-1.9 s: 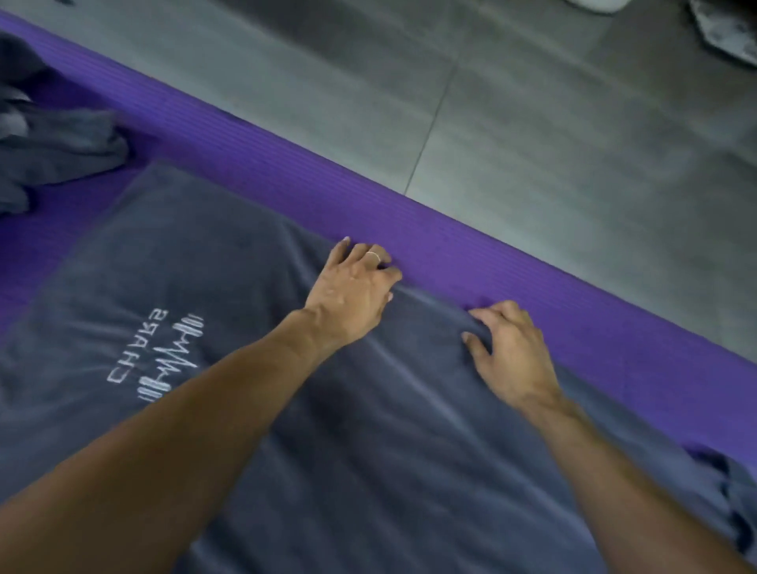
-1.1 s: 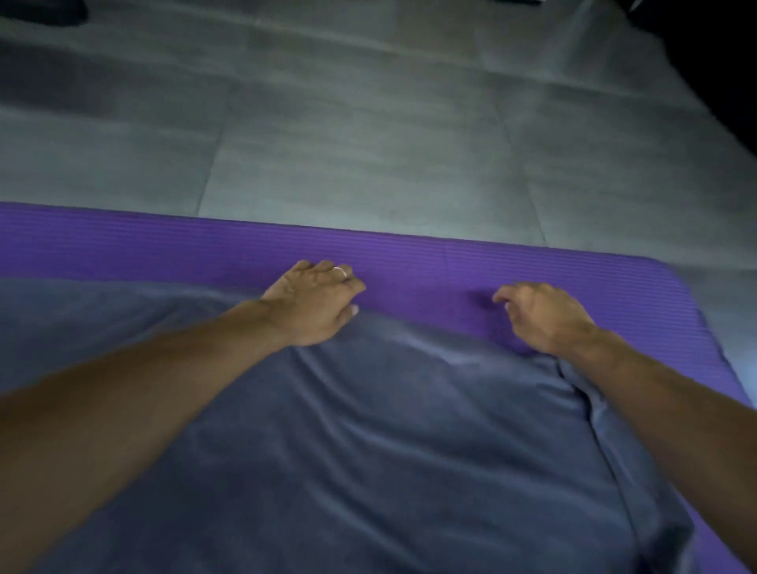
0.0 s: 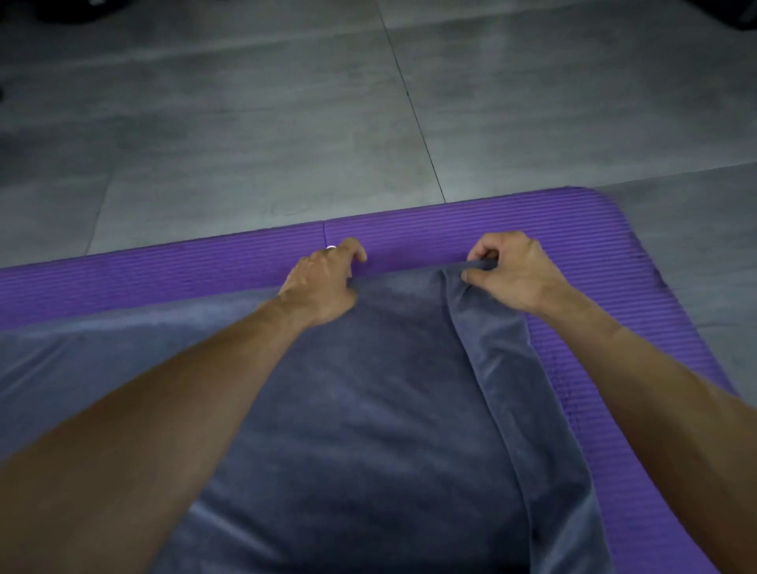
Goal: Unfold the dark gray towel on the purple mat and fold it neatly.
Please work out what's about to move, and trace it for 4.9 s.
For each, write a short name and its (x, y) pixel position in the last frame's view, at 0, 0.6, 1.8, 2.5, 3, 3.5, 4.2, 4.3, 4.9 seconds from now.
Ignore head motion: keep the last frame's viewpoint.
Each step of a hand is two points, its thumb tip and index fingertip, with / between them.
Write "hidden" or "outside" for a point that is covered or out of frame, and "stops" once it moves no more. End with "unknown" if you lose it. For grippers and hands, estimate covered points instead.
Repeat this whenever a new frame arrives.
dark gray towel with white logo: (266, 444) (219, 397) (353, 484) (377, 476) (345, 485) (157, 505) outside outside outside
left hand: (347, 290)/(362, 262) (454, 354)/(482, 334) (515, 294)/(525, 298) (523, 354)/(541, 305) (533, 331)/(532, 322) (372, 324)/(377, 315) (50, 377)/(63, 368) outside/(11, 367) outside
right hand: (465, 273)/(467, 266) (509, 373)/(519, 365) (626, 510)/(649, 543) (527, 513)/(573, 487) (586, 505)/(592, 515) (410, 521)/(418, 529) outside outside outside

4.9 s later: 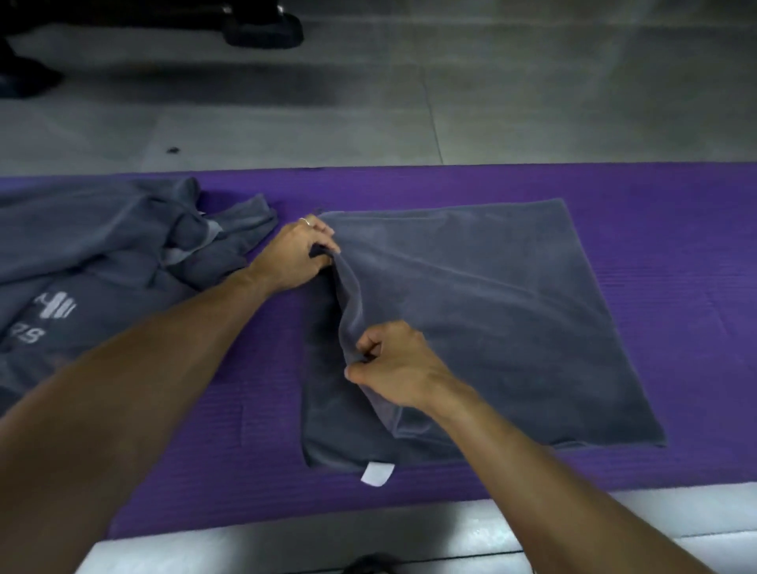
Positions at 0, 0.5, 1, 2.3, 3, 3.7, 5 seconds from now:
dark gray towel with white logo: (473, 331) (458, 331) (458, 325) (421, 307) (454, 337) (441, 319) (455, 314)
left hand: (326, 259)/(337, 252) (294, 316)/(300, 289) (403, 464)/(397, 433) (525, 381)/(511, 332) (339, 214)/(332, 205) (332, 219)/(326, 220) (453, 257)/(437, 216)
right hand: (346, 371)/(355, 371) (316, 409)/(305, 411) (453, 453)/(454, 444) (601, 373)/(620, 347) (413, 272)/(419, 241) (412, 269)/(420, 241) (500, 261)/(484, 235)

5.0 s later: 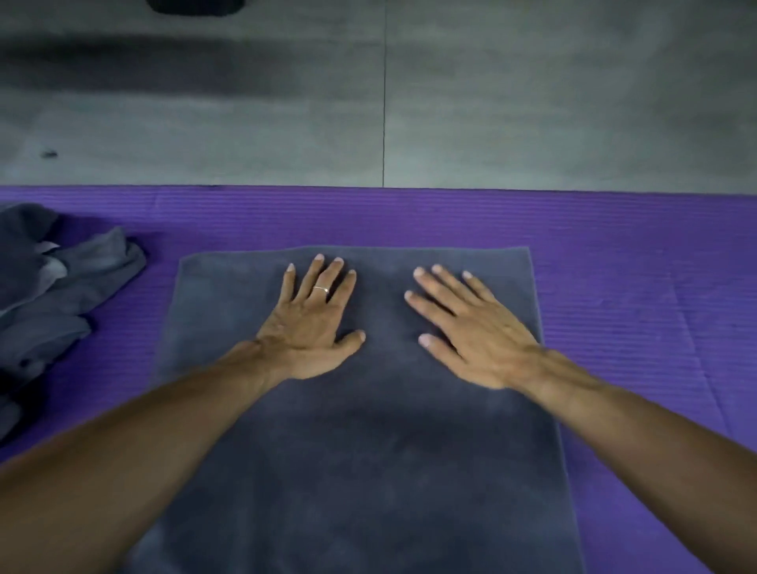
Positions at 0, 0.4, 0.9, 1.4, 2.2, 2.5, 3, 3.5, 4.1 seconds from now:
dark gray towel with white logo: (355, 408) (360, 422) (365, 456) (308, 463) (268, 425) (258, 426) (261, 422) (354, 449) (383, 447)
left hand: (364, 326)/(352, 265) (492, 381)/(441, 337) (536, 479)/(541, 479) (405, 520)/(408, 549) (110, 511)/(110, 511) (194, 454)/(183, 421) (257, 445)/(226, 404) (456, 471)/(422, 409) outside/(343, 524)
right hand: (426, 337)/(416, 292) (510, 353)/(486, 303) (581, 355)/(534, 305) (434, 302)/(426, 303) (194, 300)/(183, 281) (192, 395)/(169, 364) (312, 267)/(332, 242) (515, 397)/(547, 395) (465, 538)/(436, 463)

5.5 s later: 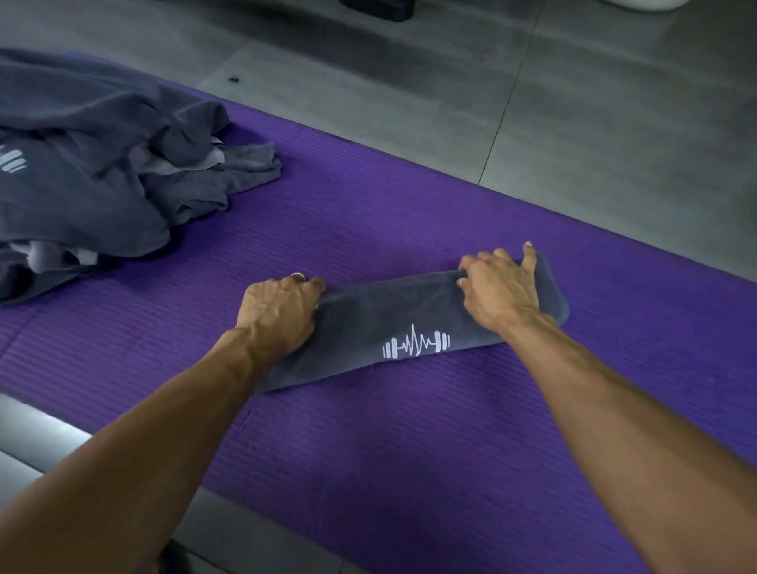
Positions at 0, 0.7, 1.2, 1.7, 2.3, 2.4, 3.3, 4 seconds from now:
dark gray towel with white logo: (402, 322) (409, 321) (405, 323) (397, 323) (394, 329) (410, 330) (481, 320) (478, 328)
left hand: (312, 296)/(318, 284) (388, 328)/(382, 287) (342, 351)/(360, 306) (247, 367)/(278, 313) (306, 318)/(293, 306) (341, 301)/(328, 301) (457, 328)/(433, 283) (446, 400)/(474, 350)
right hand: (462, 276)/(466, 275) (498, 292)/(500, 258) (457, 303)/(473, 270) (280, 407)/(281, 359) (362, 313)/(347, 309) (387, 312)/(375, 304) (517, 268)/(526, 259) (485, 301)/(472, 269)

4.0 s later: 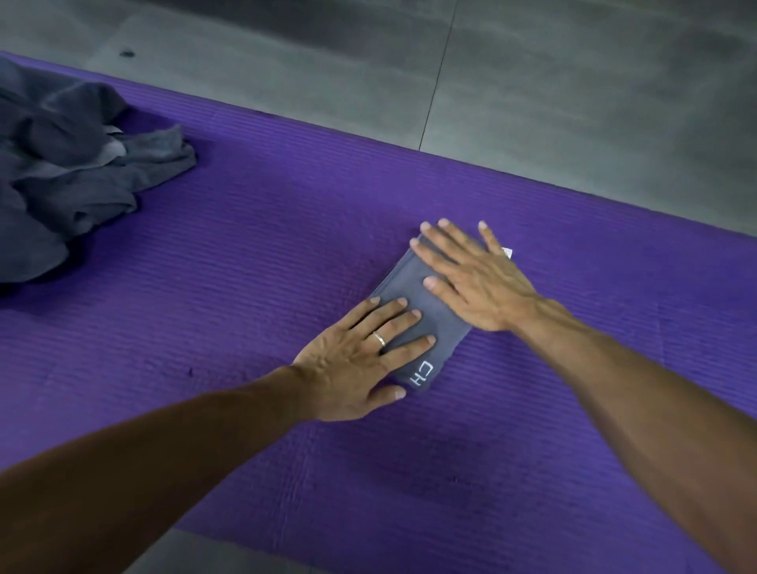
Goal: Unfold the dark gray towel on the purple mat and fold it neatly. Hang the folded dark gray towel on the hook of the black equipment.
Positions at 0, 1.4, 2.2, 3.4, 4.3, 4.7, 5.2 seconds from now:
dark gray towel with white logo: (428, 308) (456, 272) hidden hidden hidden hidden hidden
left hand: (402, 387)/(426, 331) (377, 275)/(360, 261) unknown
right hand: (432, 278)/(418, 245) (475, 283)/(504, 268) unknown

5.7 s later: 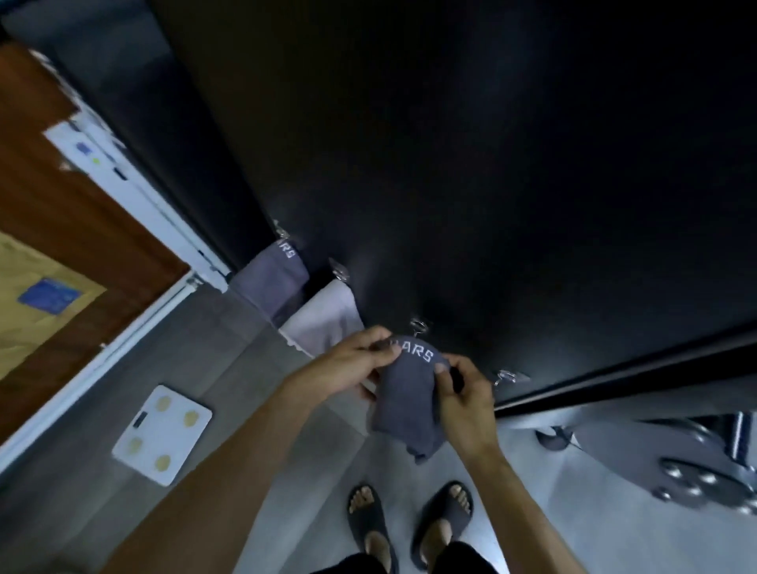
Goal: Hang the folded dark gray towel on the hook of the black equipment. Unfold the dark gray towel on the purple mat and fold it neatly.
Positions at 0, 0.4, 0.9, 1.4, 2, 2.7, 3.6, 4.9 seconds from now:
dark gray towel with white logo: (408, 396) (403, 375) (404, 370) (395, 368) (400, 372) (400, 372) hidden hidden
left hand: (401, 347)/(400, 353) (406, 328)/(403, 332) (399, 342)/(404, 329) (404, 351)/(408, 328) (365, 370)/(367, 349) outside unknown
right hand: (439, 365)/(433, 362) (436, 358)/(430, 358) (430, 358)/(440, 356) (412, 356)/(412, 338) (400, 352)/(410, 328) (316, 548)/(285, 507) unknown

